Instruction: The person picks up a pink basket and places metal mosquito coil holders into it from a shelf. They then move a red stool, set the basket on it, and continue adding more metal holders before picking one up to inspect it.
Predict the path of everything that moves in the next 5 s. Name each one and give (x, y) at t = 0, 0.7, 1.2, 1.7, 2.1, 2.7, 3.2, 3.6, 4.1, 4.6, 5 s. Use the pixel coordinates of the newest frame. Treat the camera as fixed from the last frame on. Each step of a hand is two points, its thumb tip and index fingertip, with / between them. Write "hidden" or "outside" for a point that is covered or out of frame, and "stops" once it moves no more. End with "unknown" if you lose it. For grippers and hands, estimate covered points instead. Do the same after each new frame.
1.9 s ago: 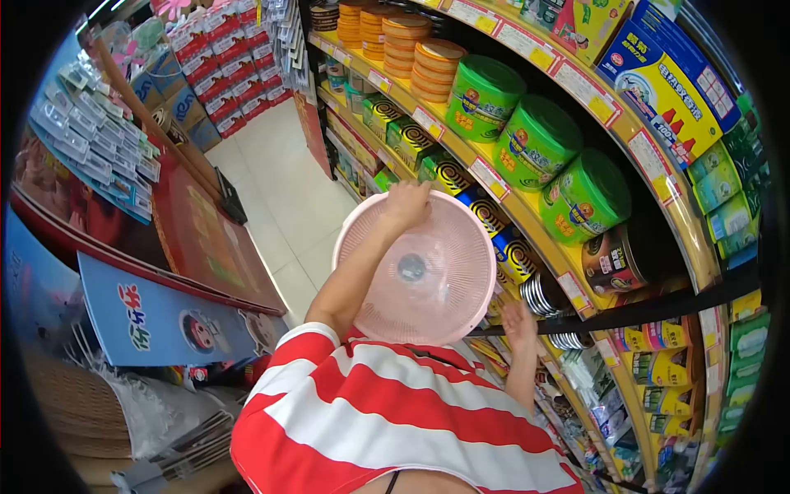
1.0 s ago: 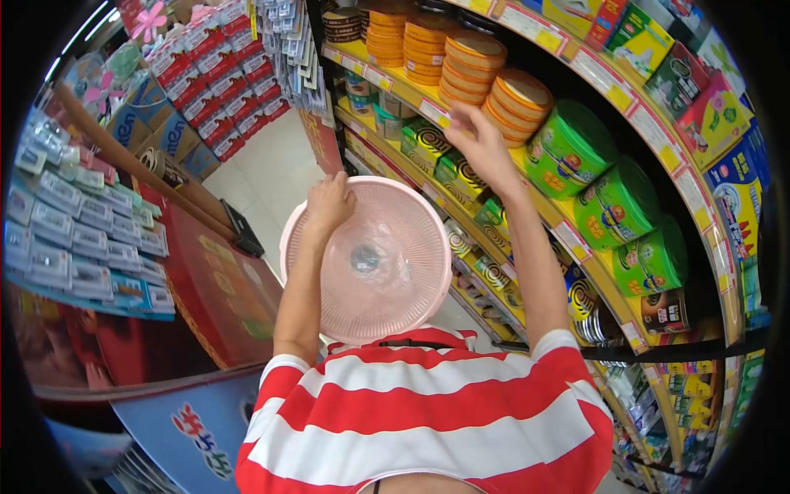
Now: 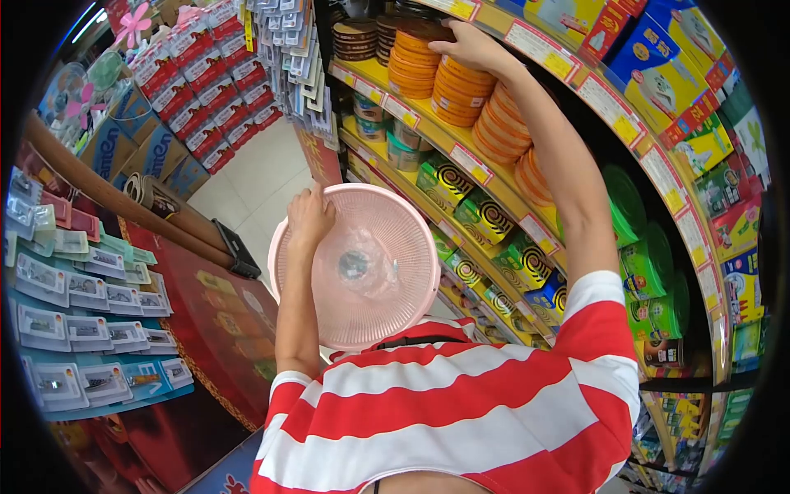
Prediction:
pink plastic basket: (354, 266) (332, 260) (337, 256) (341, 254) (368, 253) (443, 306) (502, 380) (535, 401) (553, 411) (554, 414) (554, 418)
left hand: (330, 204)/(320, 195) (294, 206)/(283, 199) (302, 200)/(291, 193) (308, 196)/(296, 188) (346, 189)/(338, 178) (448, 236)/(446, 213) (524, 325)/(527, 308) (565, 350)/(572, 336) (587, 367)/(595, 356) (588, 370)/(594, 359) (588, 372)/(600, 359)
right hand: (430, 42)/(442, 21) (405, 28)/(418, 1) (401, 31)/(410, 2) (435, 41)/outside (438, 164)/(427, 120) (483, 356)/(504, 323) (530, 415)/(545, 397) (547, 437)/(560, 423) (554, 447)/(565, 436) stops

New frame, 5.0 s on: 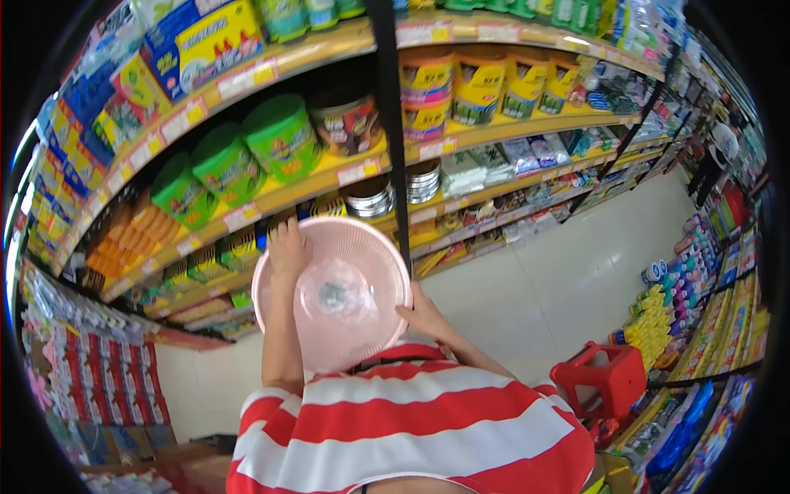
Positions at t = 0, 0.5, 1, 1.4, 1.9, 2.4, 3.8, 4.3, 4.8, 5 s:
pink plastic basket: (332, 295) (316, 309) (293, 317) (276, 303) (281, 292) (292, 286) (294, 280) (294, 283) stops
round metal mosquito coil holder: hidden hidden hidden (365, 195) (368, 194) (362, 198) (284, 287) (285, 291) stops
round metal mosquito coil holder: hidden hidden hidden hidden hidden hidden (349, 189) (366, 195) stops
left hand: (305, 240)/(294, 224) (284, 262)/(270, 249) (255, 276)/(241, 265) (242, 263)/(230, 253) (247, 253)/(236, 244) (254, 249)/(243, 240) (258, 241)/(245, 231) (256, 246)/(243, 237) (251, 249)/(238, 242) (250, 251)/(237, 243)
right hand: (399, 307)/(404, 284) (382, 312)/(385, 292) (353, 294)/(354, 288) (365, 198)/(370, 211) (368, 196)/(371, 201) (368, 200)/(371, 203) (336, 212)/(335, 213) (367, 196)/(371, 203) (369, 197)/(371, 201) (368, 191)/(372, 195)

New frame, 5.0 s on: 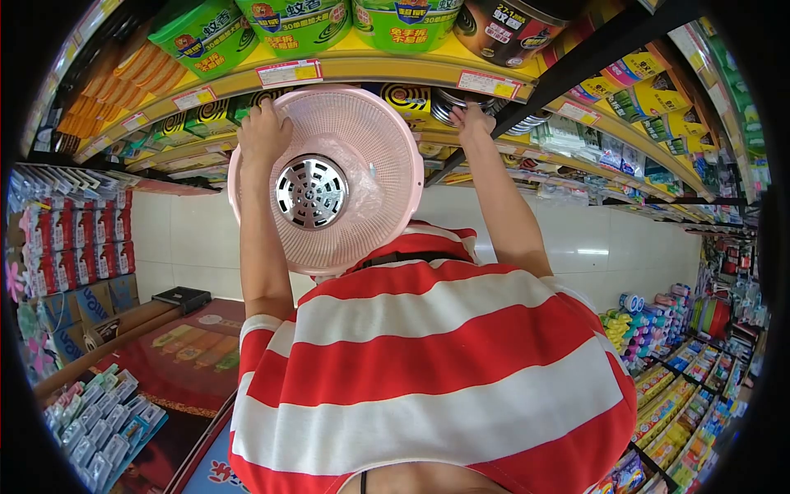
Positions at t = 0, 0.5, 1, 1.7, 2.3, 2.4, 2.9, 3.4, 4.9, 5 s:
round metal mosquito coil holder: (465, 100) (446, 109) (321, 189) (304, 198) (304, 198) (304, 199) (306, 199) (319, 191) hidden hidden
round metal mosquito coil holder: hidden hidden (460, 103) (460, 103) (464, 102) (467, 103) (406, 161) (308, 200) (297, 208) (297, 208)
left hand: (284, 121)/(267, 105) (284, 121)/(266, 104) (299, 112)/(282, 92) (290, 120)/(272, 105) (287, 120)/(269, 106) (287, 120)/(270, 107) (292, 117)/(277, 103) (299, 117)/(282, 98) (280, 128)/(262, 115) (280, 129)/(262, 115)
right hand: (467, 99)/(468, 105) (466, 130)/(471, 134) (349, 188)/(364, 179) (462, 122)/(457, 129) (469, 110)/(467, 116) (473, 108)/(470, 114) (453, 172)/(453, 174) (341, 195)/(347, 191) (474, 110)/(469, 112) (474, 121)/(470, 123)

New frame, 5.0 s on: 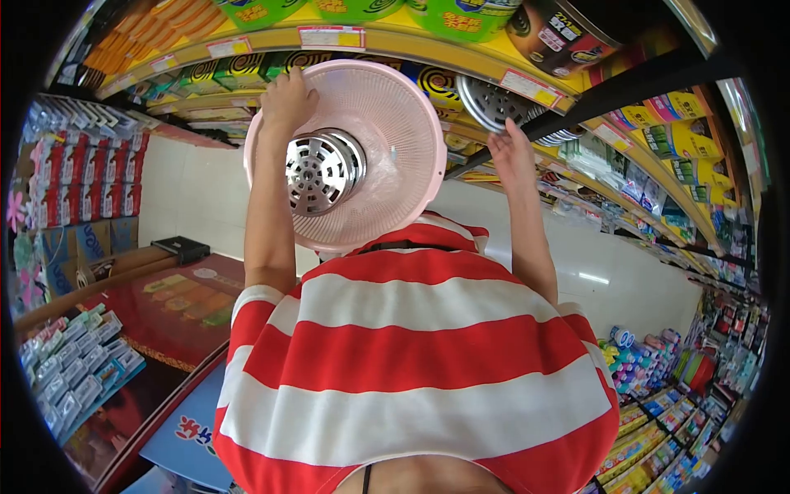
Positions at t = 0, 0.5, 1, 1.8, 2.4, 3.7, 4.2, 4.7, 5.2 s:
round metal mosquito coil holder: (314, 174) (321, 170) (316, 177) (317, 181) (313, 187) (306, 192) stops
round metal mosquito coil holder: (496, 104) (385, 109) (378, 112) (378, 110) (367, 110) (355, 112) stops
left hand: (311, 92)/(295, 75) (324, 84)/(310, 69) (314, 89)/(300, 72) (323, 93)/(306, 72) (313, 99)/(295, 78) (304, 104)/(283, 86) (305, 104)/(286, 87) (307, 100)/(289, 79) (302, 103)/(283, 83)
right hand: (509, 122)/(504, 123) (402, 127)/(414, 123) (401, 122)/(417, 113) (406, 120)/(414, 97) (477, 118)/(481, 116) (496, 107)/(499, 112) (498, 123)/(496, 122) (493, 117)/(486, 125) (489, 111)/(482, 119)

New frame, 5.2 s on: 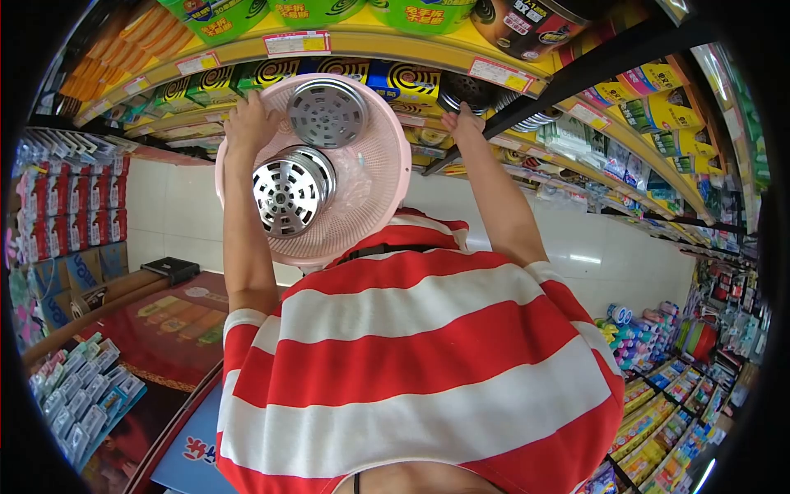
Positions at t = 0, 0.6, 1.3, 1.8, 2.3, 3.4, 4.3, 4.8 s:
round metal mosquito coil holder: (467, 93) (465, 99) (466, 95) (466, 94) (468, 92) (482, 90) (374, 140) (384, 156)
right hand: (462, 102)/(455, 111) (453, 114)/(456, 123) (451, 106)/(479, 105) (460, 98)/(488, 107) (464, 103)/(470, 109) (480, 88)/(478, 88) (399, 146)/(406, 118) (411, 151)/(416, 125)

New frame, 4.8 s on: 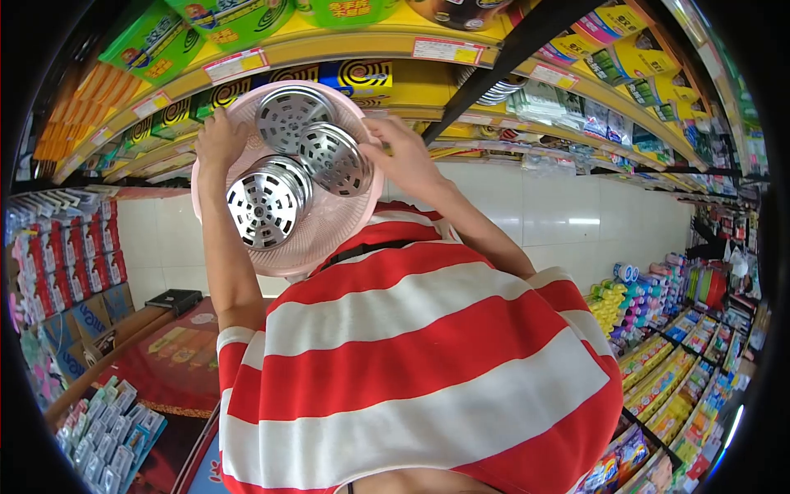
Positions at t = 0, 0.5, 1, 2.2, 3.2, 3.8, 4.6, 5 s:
round metal mosquito coil holder: (260, 210) (265, 209) (268, 211) (268, 203) (267, 209) (268, 211) (269, 198) (272, 195)
round metal mosquito coil holder: (294, 120) (300, 118) (302, 118) hidden (318, 110) (317, 109) (322, 105) hidden
round metal mosquito coil holder: (336, 159) (341, 160) (344, 158) (354, 167) (348, 161) (347, 159) (347, 155) hidden
round metal mosquito coil holder: (494, 86) (502, 87) (502, 84) (294, 136) (286, 121) stops
round metal mosquito coil holder: hidden hidden hidden (495, 86) (495, 86) (492, 85) (501, 147) (355, 135)
left hand: (242, 125)/(221, 113) (246, 123)/(225, 108) (249, 124)/(226, 111) (239, 93)/(235, 99) (246, 95)/(234, 107) (244, 98)/(231, 110) (253, 88)/(237, 97) (260, 85)/(243, 92)
right hand: (366, 148)/(367, 121) (520, 85)/(520, 88) (524, 71)/(524, 72) (331, 121)/(356, 106) (466, 112)/(464, 115) (505, 84)/(503, 88) (530, 162)/(538, 168) (405, 136)/(424, 130)

